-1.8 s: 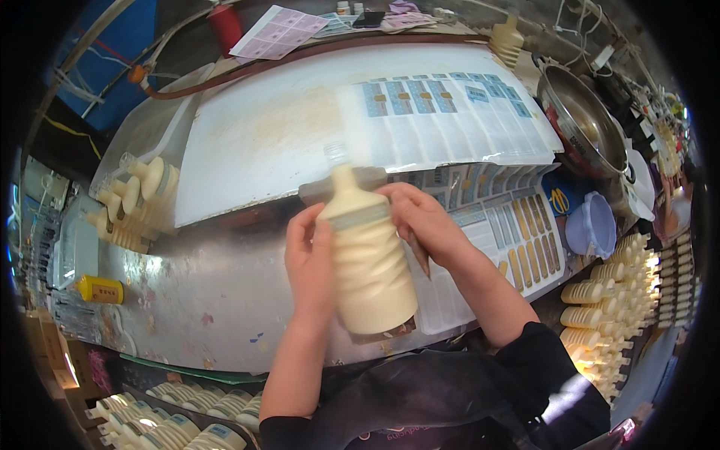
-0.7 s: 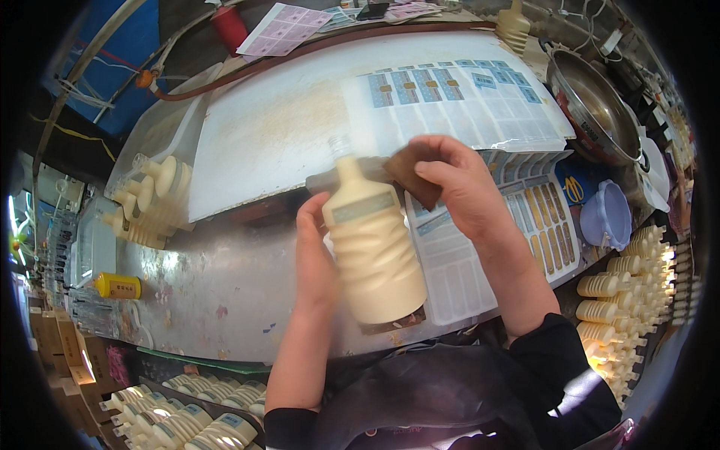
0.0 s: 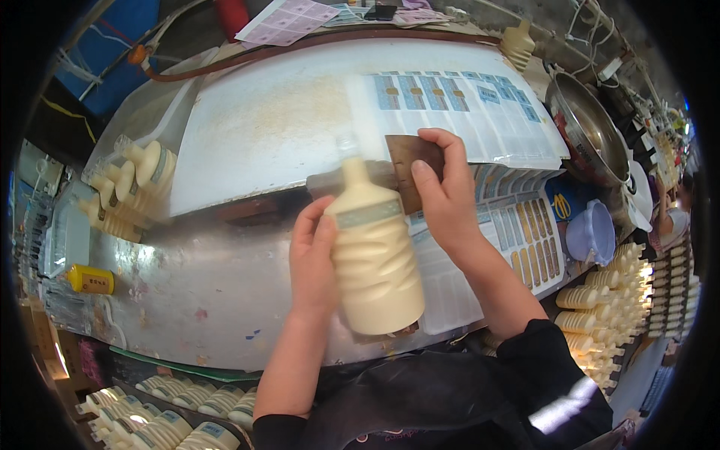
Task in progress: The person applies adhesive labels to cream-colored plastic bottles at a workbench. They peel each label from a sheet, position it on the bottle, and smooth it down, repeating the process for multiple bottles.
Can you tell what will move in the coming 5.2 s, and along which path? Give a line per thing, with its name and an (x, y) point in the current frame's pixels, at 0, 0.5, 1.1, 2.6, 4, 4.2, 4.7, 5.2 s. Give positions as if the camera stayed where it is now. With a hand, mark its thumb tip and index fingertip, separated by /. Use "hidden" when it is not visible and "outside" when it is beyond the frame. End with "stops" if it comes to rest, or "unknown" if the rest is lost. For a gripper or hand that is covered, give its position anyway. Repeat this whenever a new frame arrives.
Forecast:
cream ribbed bottle: (372, 250) (372, 256) (378, 251) (397, 310) (378, 255) (377, 255) (375, 251) (361, 221)
brown squeegee card: (409, 169) (363, 163) (403, 176) (327, 169) (419, 246) (412, 247) (410, 217) (447, 182)
left hand: (329, 216)/(332, 202) (324, 214)/(344, 197) (359, 213)/(342, 200) (404, 268)/(357, 214) (356, 202)/(336, 192) (345, 201)/(339, 199) (338, 212)/(352, 203) (332, 228)/(336, 210)
right hand: (418, 163)/(419, 132) (370, 180)/(372, 135) (415, 179)/(413, 143) (333, 180)/(337, 164) (388, 195)/(372, 198) (382, 200)/(371, 196) (413, 198)/(404, 186) (338, 261)/(336, 256)

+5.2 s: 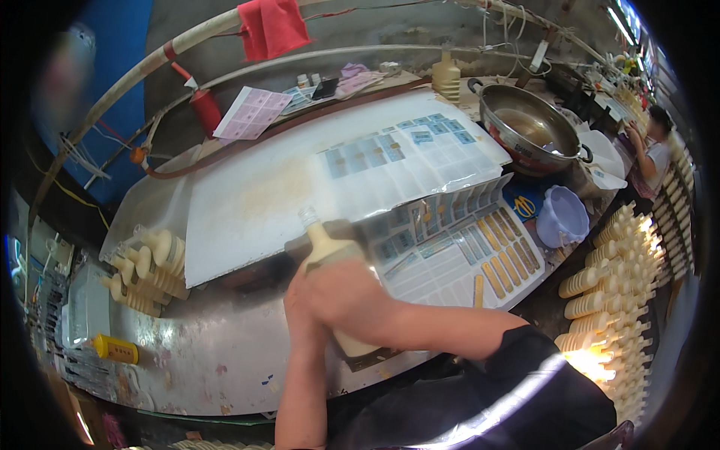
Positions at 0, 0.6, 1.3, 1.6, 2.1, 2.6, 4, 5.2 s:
cream ribbed bottle: (338, 270) (346, 288) (341, 293) (337, 294) (338, 294) (338, 293) (344, 282) (344, 282)
brown squeegee card: (403, 222) (429, 189) (468, 230) (465, 238) (474, 242) (466, 217) (448, 342) (420, 371)
blue barcode label: (422, 137) (426, 137) (451, 170) (452, 174) (455, 180) (452, 182) (400, 314) (379, 360)
left hand: (315, 279)/(317, 265) (358, 324)/(313, 291) (357, 331)/(307, 297) (354, 333)/(304, 299) unknown
right hand: (319, 301)/(316, 297) (428, 157)/(429, 159) (464, 196)/(455, 176) (457, 207)/(443, 186) (464, 216)/(448, 197) (463, 198)/(459, 185) (402, 301)/(400, 301) (389, 330)/(391, 329)

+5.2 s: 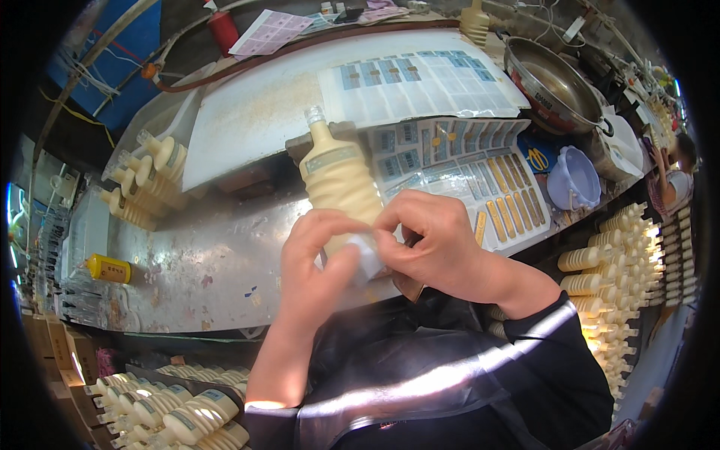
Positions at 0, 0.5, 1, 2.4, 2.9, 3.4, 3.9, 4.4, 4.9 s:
brown squeegee card: (408, 286) (402, 292) (395, 290) (400, 271) (396, 300) (417, 292) (421, 283) (424, 276) (419, 283)
blue barcode label: (364, 254) (367, 252) hidden (357, 273) (356, 261) (355, 250) (358, 244) (364, 243) (364, 243)
left hand: (359, 251)/(358, 237) (353, 245)/(354, 239) (353, 244)/(348, 244) (347, 264)/(343, 264) (347, 269)/(343, 272) (331, 249)/(345, 247) (312, 232)/(319, 223) (341, 255)/(316, 226) (343, 253)/(314, 222)
right hand: (381, 232)/(383, 231) (375, 236)/(377, 234) (376, 235)/(379, 233) (368, 216)/(367, 213) (358, 242)/(363, 238) (364, 250)/(358, 245) (390, 247)/(373, 239) (401, 242)/(392, 222) (385, 242)/(388, 203)

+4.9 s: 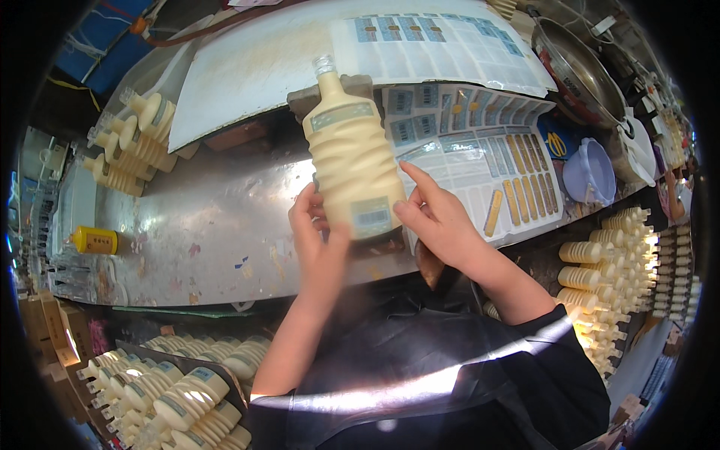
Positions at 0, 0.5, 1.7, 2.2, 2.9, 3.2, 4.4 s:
left hand: (347, 225)/(315, 188) (356, 216)/(316, 184) (355, 223)/(320, 189) (347, 221)/(319, 189) (359, 230)/(321, 193) (353, 236)/(322, 195) (361, 239)/(325, 192)
right hand: (396, 216)/(400, 171) (379, 212)/(395, 178) (381, 219)/(393, 183) (379, 216)/(392, 183) stops

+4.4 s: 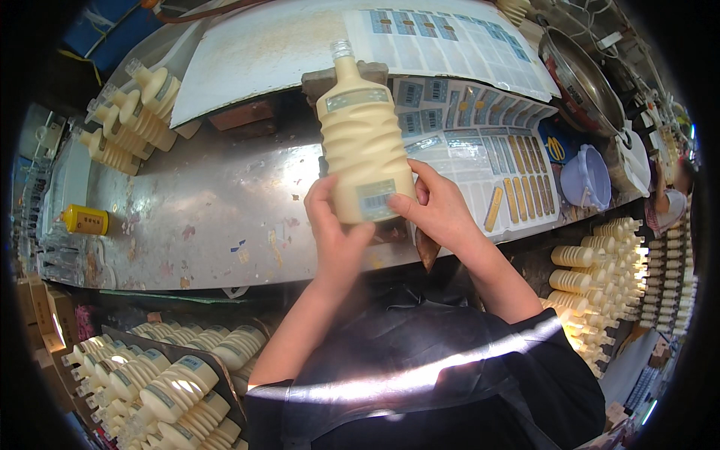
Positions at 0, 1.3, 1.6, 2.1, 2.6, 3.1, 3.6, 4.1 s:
brown squeegee card: (426, 247) (414, 265) (414, 265) (414, 265) (414, 265) (418, 258) (426, 251) (414, 251)
left hand: (364, 225)/(331, 177) (358, 215)/(335, 178) (363, 208)/(338, 179) (365, 205)/(335, 178) (365, 207)/(332, 177) (366, 224)/(334, 176) (358, 211)/(327, 174) (365, 200)/(325, 173)
right hand: (391, 201)/(402, 170) (396, 221)/(406, 185) (395, 242)/(377, 226) (396, 240)/(380, 226) (404, 219)/(405, 190) (399, 207)/(407, 160) (400, 196)/(406, 160) (386, 193)/(399, 161)

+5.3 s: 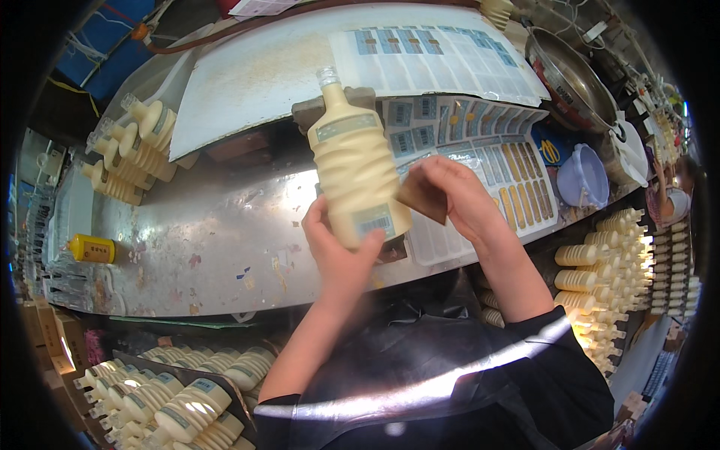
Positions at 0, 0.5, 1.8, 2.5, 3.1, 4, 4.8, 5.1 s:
brown squeegee card: (423, 196) hidden (391, 217) (397, 213) (372, 264) (399, 211) (403, 223) (382, 214)
blue barcode label: (374, 223) (374, 221) (359, 231) (356, 228) (376, 218) (375, 220) (371, 228) (367, 227)
left hand: (377, 232)/(325, 199) (324, 224)/(328, 203) (354, 245)/(308, 205) (355, 244)/(311, 204) (360, 241)/(329, 200) (347, 240)/(316, 199) (351, 213)/(320, 185) (345, 213)/(319, 187)
right hand: (418, 182)/(407, 174) (383, 282)/(369, 274) (416, 231)/(411, 215) (417, 219)/(412, 199) (404, 275)/(390, 267) (401, 216)/(403, 190) (412, 214)/(418, 195) (414, 224)/(406, 213)

